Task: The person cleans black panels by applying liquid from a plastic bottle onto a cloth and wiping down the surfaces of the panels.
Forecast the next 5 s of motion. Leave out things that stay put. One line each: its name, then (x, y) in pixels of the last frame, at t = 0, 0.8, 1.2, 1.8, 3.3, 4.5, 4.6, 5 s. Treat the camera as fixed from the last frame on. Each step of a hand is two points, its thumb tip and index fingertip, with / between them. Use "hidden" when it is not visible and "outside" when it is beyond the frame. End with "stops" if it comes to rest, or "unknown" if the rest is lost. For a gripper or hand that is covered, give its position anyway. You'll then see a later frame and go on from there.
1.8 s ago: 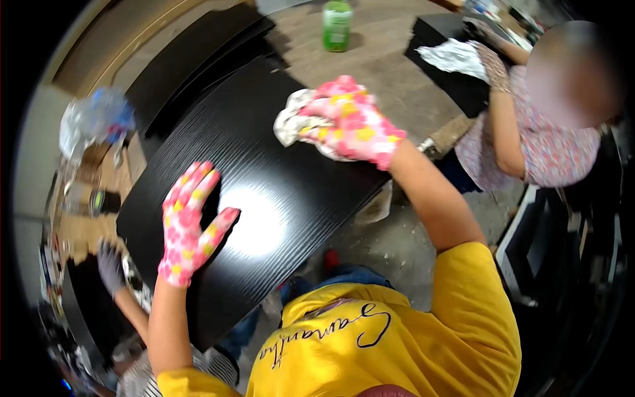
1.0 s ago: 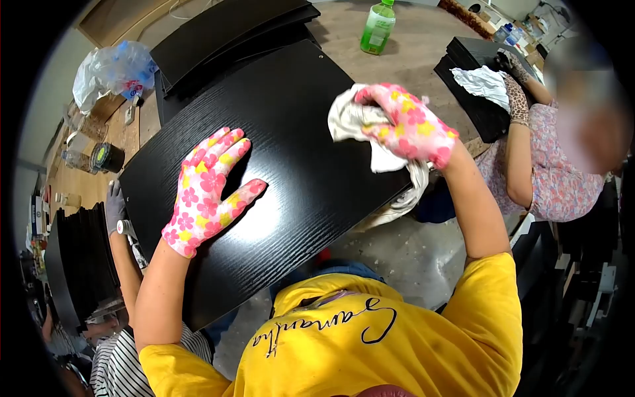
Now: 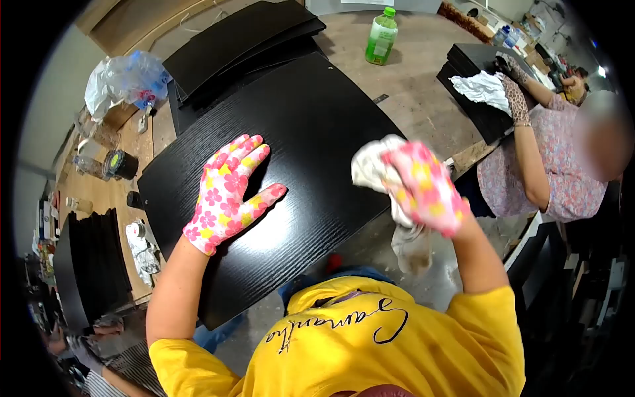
white cloth: (389, 184) (440, 182) (364, 189) (344, 189) (333, 37) (309, 57) (290, 70) (290, 46)
black wood-grain panel: (280, 179) (287, 176) (286, 177) (282, 178) (254, 177) stops
right hand: (389, 183)/(384, 155) (443, 176)/(445, 149) (371, 187)/(363, 170) (361, 203)/(353, 186) (331, 28)/(336, 18) (312, 54)/(307, 46) (294, 72)/(282, 62) (293, 42)/(295, 29)

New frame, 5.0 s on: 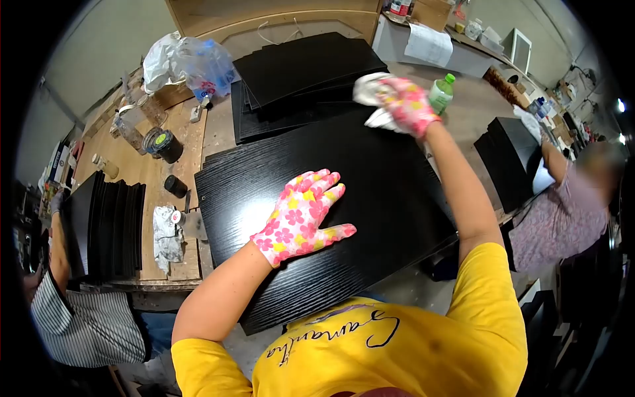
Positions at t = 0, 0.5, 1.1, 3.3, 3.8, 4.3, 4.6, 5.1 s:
white cloth: (375, 97) (353, 108) (361, 106) (499, 166) (441, 182) (411, 125) (281, 151) (326, 128)
black wood-grain panel: (325, 208) (318, 208) (321, 209) (285, 152) (304, 194) (272, 200) (282, 202) (299, 199)
left hand: (348, 231)/(340, 188) (348, 233)/(341, 189) (346, 231)/(341, 190) (66, 173)/(61, 129) (246, 241)/(231, 208) (275, 283)/(264, 269) (275, 284)/(266, 273) (276, 287)/(269, 277)
right hand: (380, 96)/(382, 82) (358, 112)/(355, 102) (363, 112)/(361, 103) (548, 104)/(526, 82) (443, 112)/(445, 96) (339, 103)/(339, 106) (246, 211)/(237, 194) (260, 197)/(258, 182)

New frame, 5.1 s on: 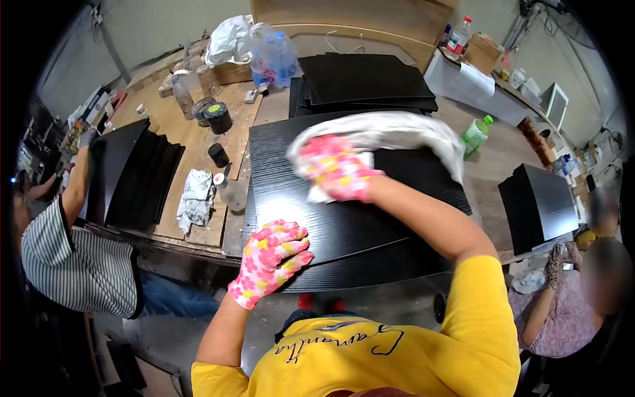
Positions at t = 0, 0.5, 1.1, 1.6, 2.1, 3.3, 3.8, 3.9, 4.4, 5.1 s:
white cloth: (382, 134) (394, 104) (387, 161) (513, 179) (423, 204) (326, 191) (314, 181) (301, 204) (408, 237) (343, 187)
black wood-grain panel: (352, 184) (350, 185) (333, 200) (339, 189) (335, 190) (309, 178) (309, 183) (306, 183) (350, 177) (336, 184)
clear plastic bottle with white cap: (231, 193) (231, 193) (231, 193) (231, 193) (231, 193) (231, 193) (231, 193) (231, 193) (231, 193) (227, 173)
left hand: (308, 260)/(307, 247) (302, 254)/(302, 243) (288, 259)/(275, 216) (292, 264)/(278, 222) (273, 267)/(260, 241) (273, 271)/(271, 256) (276, 269)/(271, 260) (277, 269)/(270, 259) (230, 217)/(206, 199) (239, 195)/(224, 146)
right hand: (310, 178)/(310, 166) (399, 119)/(403, 116) (362, 231)/(366, 216) (544, 141)/(558, 121) (422, 198)/(430, 179) (317, 173)/(313, 157) (268, 128)/(271, 111) (268, 163)/(262, 142) (400, 181)/(404, 165) (341, 165)/(340, 146)

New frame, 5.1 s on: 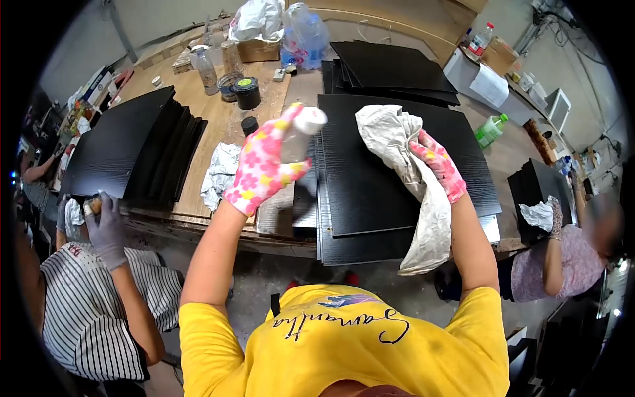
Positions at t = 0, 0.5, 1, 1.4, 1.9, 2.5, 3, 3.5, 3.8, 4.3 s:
white cloth: (407, 164) (387, 184) (401, 173) (366, 210) (362, 192) (365, 190) (363, 213) (381, 207) (423, 157) (477, 237)
black wood-grain panel: (387, 164) (387, 164) (387, 164) (387, 164) (391, 158) (399, 155) (391, 151) (421, 162) (413, 161) (418, 192)
clear plastic bottle with white cap: (298, 139) (287, 108) (266, 137) (263, 170) stops
left hand: (307, 164)/(296, 111) (334, 118)/(325, 105) (288, 153)/(262, 126) (283, 193)/(254, 171) (341, 255)/(342, 237) (344, 259)/(346, 243) (344, 255)/(344, 241) (358, 237)/(363, 226) (375, 228)/(382, 210) (362, 230)/(365, 212)
right hand: (410, 143)/(402, 126) (385, 140)/(366, 126) (397, 142)/(383, 122) (349, 188)/(334, 170) (327, 137)/(315, 126) (328, 133)/(318, 129) (333, 167)/(324, 159) (345, 138)/(332, 124) (433, 105)/(432, 105) (501, 187)/(504, 180)

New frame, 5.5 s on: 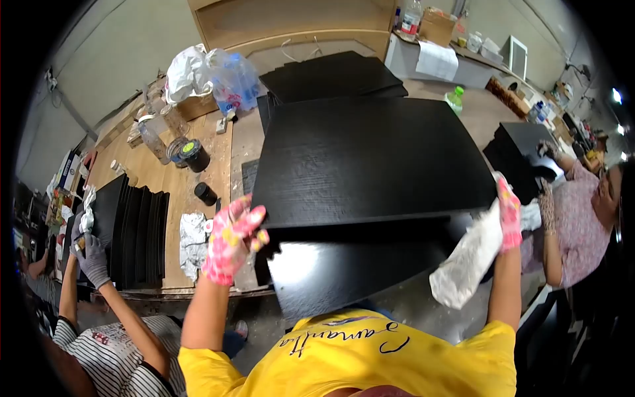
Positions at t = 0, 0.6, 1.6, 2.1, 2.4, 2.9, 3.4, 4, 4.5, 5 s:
white cloth: (471, 256) (412, 117) (384, 186) (367, 189) (333, 242) (368, 284) (378, 260) (451, 227) (450, 244) (460, 260)
black wood-grain panel: (372, 159) (333, 84) stops
black wood-grain panel: (357, 263) (357, 263) (324, 222) (331, 223) (345, 217) (384, 215) (396, 211) (362, 224) (362, 221) (362, 219)
left hand: (261, 210)/(255, 199) (269, 108)/(256, 105) (326, 316)/(337, 311) (331, 314)/(331, 306) (326, 316)/(322, 311) (321, 311)/(250, 312) (324, 309)/(302, 288) (387, 300)/(383, 264) (399, 294)/(397, 260) (402, 296)/(402, 265)
right hand: (496, 188)/(494, 181) (427, 77)/(430, 84) (356, 156)/(365, 136) (334, 156)/(338, 136) (321, 246)/(301, 223) (349, 309)/(329, 293) (361, 282)/(353, 261) (435, 268)/(440, 232) (431, 219)/(432, 191) (456, 215)/(453, 197)

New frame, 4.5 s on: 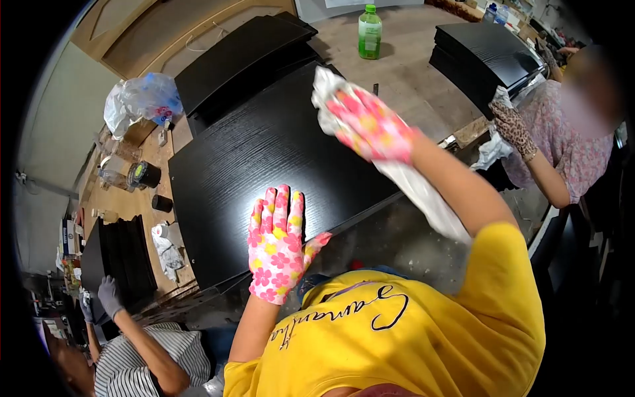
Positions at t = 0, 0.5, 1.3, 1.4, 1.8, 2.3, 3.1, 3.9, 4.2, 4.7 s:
white cloth: (382, 159) (408, 175) (461, 178) (460, 187) (461, 162) (387, 164) (392, 129) (372, 160) (333, 200) (297, 223)
black wood-grain panel: (278, 169) (284, 167) (285, 156) stops
clear plastic bottle with white cap: (172, 234) (172, 234) (172, 234) (176, 235) (129, 218) (327, 132) (250, 132) (227, 137) (213, 136) (152, 236)
left hand: (323, 236)/(298, 195) (325, 237)/(303, 200) (192, 248)/(161, 258) (196, 234)/(168, 238) (161, 219)/(132, 198) (283, 147)/(320, 99) (273, 150)/(247, 128) (247, 138)/(231, 126) (225, 139)/(216, 132) (167, 243)/(154, 233)
right hand: (341, 137)/(331, 106) (377, 123)/(363, 103) (471, 166)/(458, 149) (481, 161)/(457, 151) (495, 155)/(472, 133) (406, 128)/(382, 113) (391, 169)/(387, 141) (362, 137)/(358, 119) (296, 165)/(281, 148) (235, 203)/(222, 198)

